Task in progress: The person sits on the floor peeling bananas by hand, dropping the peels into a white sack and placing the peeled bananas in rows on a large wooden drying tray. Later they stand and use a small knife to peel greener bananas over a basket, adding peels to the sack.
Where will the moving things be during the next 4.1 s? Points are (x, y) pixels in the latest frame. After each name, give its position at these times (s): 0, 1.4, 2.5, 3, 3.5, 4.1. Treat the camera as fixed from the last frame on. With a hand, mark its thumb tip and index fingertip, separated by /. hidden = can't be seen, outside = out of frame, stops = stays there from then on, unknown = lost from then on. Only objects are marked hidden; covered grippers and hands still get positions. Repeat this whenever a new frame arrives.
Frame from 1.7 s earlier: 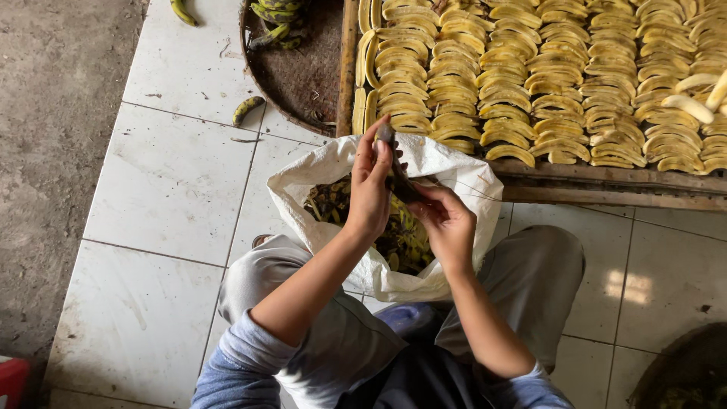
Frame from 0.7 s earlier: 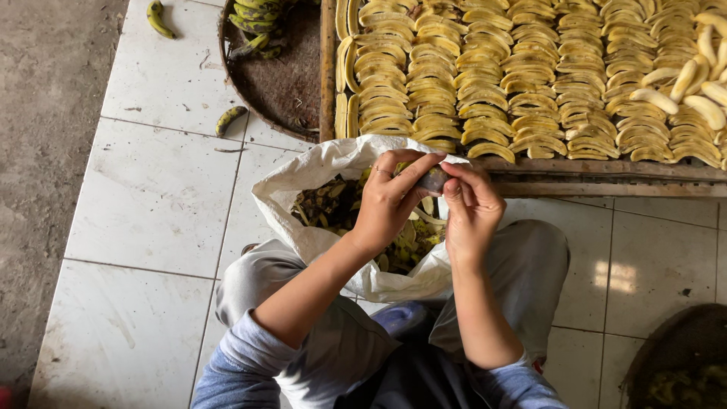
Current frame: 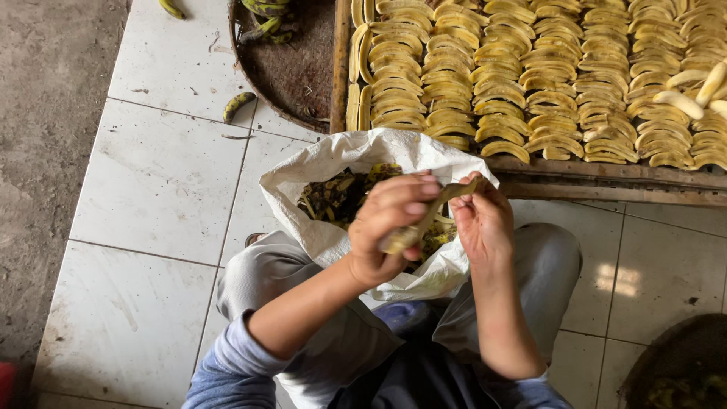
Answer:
small ripe banana: (403, 236) (423, 168) (456, 190) (573, 209) (557, 206) (453, 189)
small peeled banana: hidden hidden (412, 228) (415, 207) (420, 208) (434, 165)
left hand: (423, 247)/(418, 204) (447, 172)/(409, 132) (434, 173)/(435, 163) (394, 237)/(392, 234) (419, 223)/(410, 203) (445, 178)/(435, 163)
right hand: (472, 184)/(473, 176) (458, 170)/(445, 169) (460, 193)/(457, 177) (591, 202)/(576, 195) (578, 205)/(560, 195) (440, 190)/(447, 176)

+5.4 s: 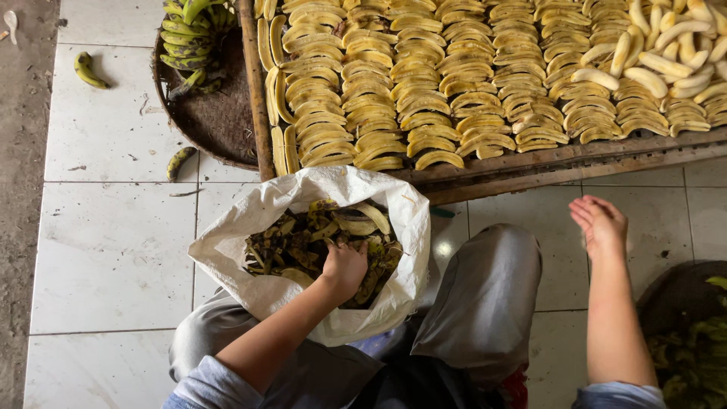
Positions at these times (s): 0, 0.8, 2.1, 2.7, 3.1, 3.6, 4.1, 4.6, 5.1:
small dark-spotted banana: (179, 161) (179, 161) (190, 169) (163, 128) (230, 67) (369, 193) (370, 164) (364, 210) (356, 185)
white sack of peels: (318, 252) (326, 251) (334, 256) (335, 261) (329, 246) (317, 252) stops
left hand: (350, 279)/(363, 240) (374, 230)/(360, 222) (200, 170)/(170, 146) (172, 128)/(151, 112) (225, 65)/(233, 45) (363, 177)/(379, 169) (372, 163)/(381, 161) (371, 213)/(380, 184) (342, 176)/(356, 166)
right hand: (589, 192)/(586, 190) (437, 201)/(437, 193) (441, 238)/(433, 216) (432, 217)/(425, 202) (402, 216)/(395, 204) (391, 237)/(397, 220) (393, 194)/(393, 194) (450, 162)/(458, 169) (381, 214)/(378, 192)

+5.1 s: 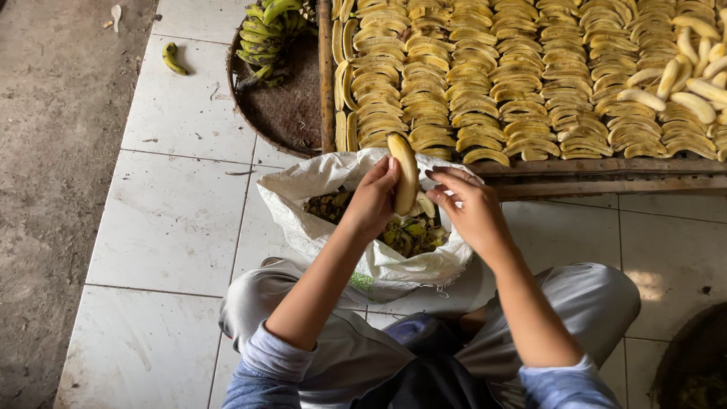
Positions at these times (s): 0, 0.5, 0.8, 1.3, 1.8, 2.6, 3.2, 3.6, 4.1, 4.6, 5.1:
small dark-spotted banana: (404, 173) (397, 172) (400, 171) (419, 177) (414, 172) (374, 145) (443, 221) (539, 249) outside outside hidden
left hand: (392, 163)/(405, 157) (374, 151)/(408, 151) (417, 168)/(423, 166) (431, 202)/(426, 158) (425, 193)/(423, 158) (365, 146)/(376, 114) (451, 210)/(446, 182) (448, 253)/(445, 225) (462, 254)/(462, 227) (454, 261)/(456, 234) (455, 274)/(458, 258)
right hand: (428, 197)/(428, 177) (419, 198)/(422, 187) (439, 181)/(441, 173) (592, 125)/(590, 124) (440, 175)/(440, 153) (453, 198)/(450, 188) (453, 222)/(447, 210) (551, 235)/(533, 231) outside (599, 213)/(595, 205) (445, 251)/(449, 250)

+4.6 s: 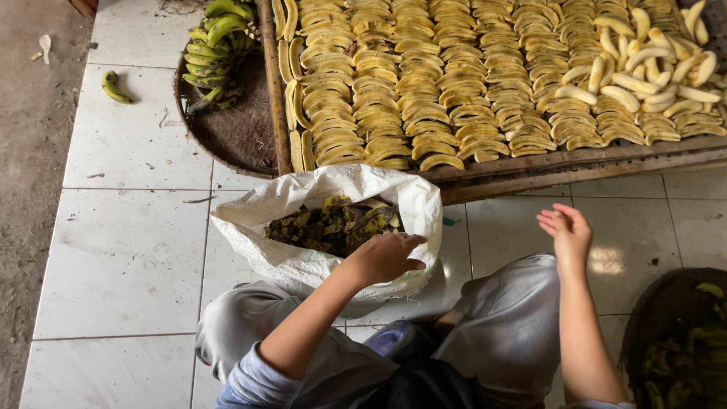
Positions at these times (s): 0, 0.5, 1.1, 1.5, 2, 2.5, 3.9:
small knife with teal handle: (448, 220) (448, 220) hidden hidden hidden hidden (425, 352)
white sack of peels: (333, 233) (333, 233) (333, 233) (333, 233) (335, 247) (325, 263) (335, 236)
left hand: (424, 267)/(423, 240) (426, 280)/(427, 264) (419, 247)/(422, 231) (406, 247)/(410, 231) (385, 240)/(382, 227) (373, 241)/(371, 231) (430, 269)/(452, 237)
right hand: (554, 203)/(550, 197) (417, 256)/(422, 254) (397, 239)/(404, 230) (408, 253)/(413, 243) (423, 269)/(434, 269) (420, 273)/(423, 265) (437, 298)/(441, 312)

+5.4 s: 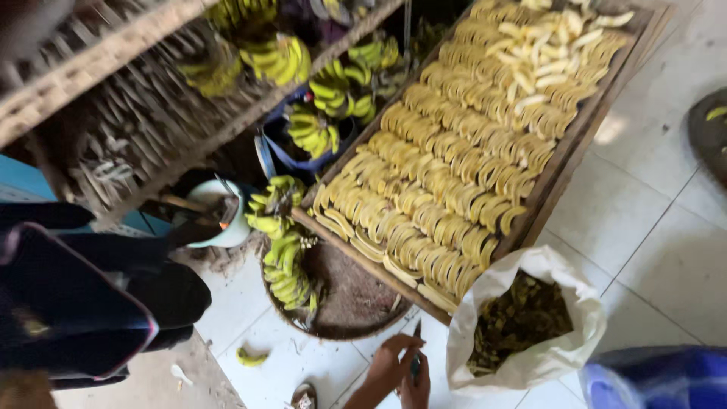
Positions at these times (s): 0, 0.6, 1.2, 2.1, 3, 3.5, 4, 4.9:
green banana: hidden hidden hidden hidden (370, 264) (369, 238) (362, 252) (393, 271)
small knife with teal handle: (417, 350) hidden hidden (396, 333) (399, 285) (399, 274) (373, 284) hidden
left hand: (418, 347)/(421, 341) (359, 316)/(360, 293) (380, 347)/(383, 333) (338, 265)/(318, 234) (363, 270)/(362, 253) (364, 230)/(367, 225) (358, 248)/(358, 243) (402, 276)/(403, 261)
right hand: (399, 341)/(407, 328) (334, 325)/(335, 312) (360, 337)/(360, 319) (389, 335)/(389, 325) (390, 286)/(389, 277) (393, 276)/(395, 258) (377, 290)/(381, 272) (525, 335)/(542, 333)

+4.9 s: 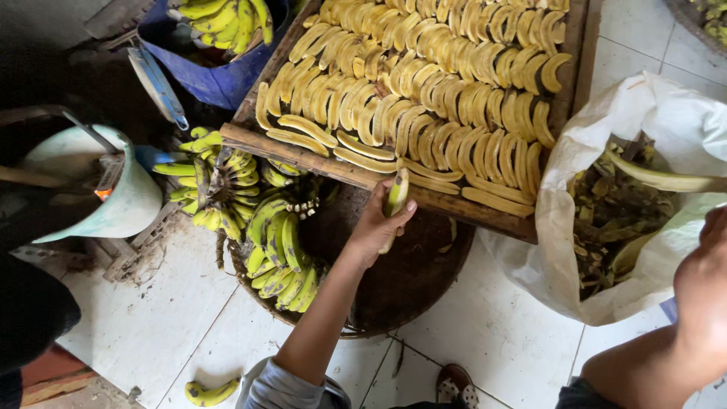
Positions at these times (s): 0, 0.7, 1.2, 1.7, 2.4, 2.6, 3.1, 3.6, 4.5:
green banana: (396, 202) (454, 215) (431, 210) (409, 188) (389, 205) (357, 204) (423, 206) (413, 214) (413, 221)
small knife with teal handle: hidden (494, 226) (470, 230) (500, 212) (507, 228) (629, 254) (513, 201) (455, 217) (539, 229)
left hand: (413, 204)/(406, 186) (449, 221)/(455, 199) (430, 211)/(428, 188) (315, 174)/(331, 159) (368, 194)/(383, 185) (335, 189)/(350, 183) (438, 205)/(431, 185) (416, 198)/(425, 183) (394, 190)/(402, 190)
right hand: (669, 204)/(687, 195) (459, 223)/(473, 196) (448, 207)/(452, 191) (475, 192)/(473, 184) (472, 217)/(468, 210) (589, 228)/(588, 222) (500, 213)/(508, 191) (435, 222)/(441, 216) (522, 226)/(532, 209)

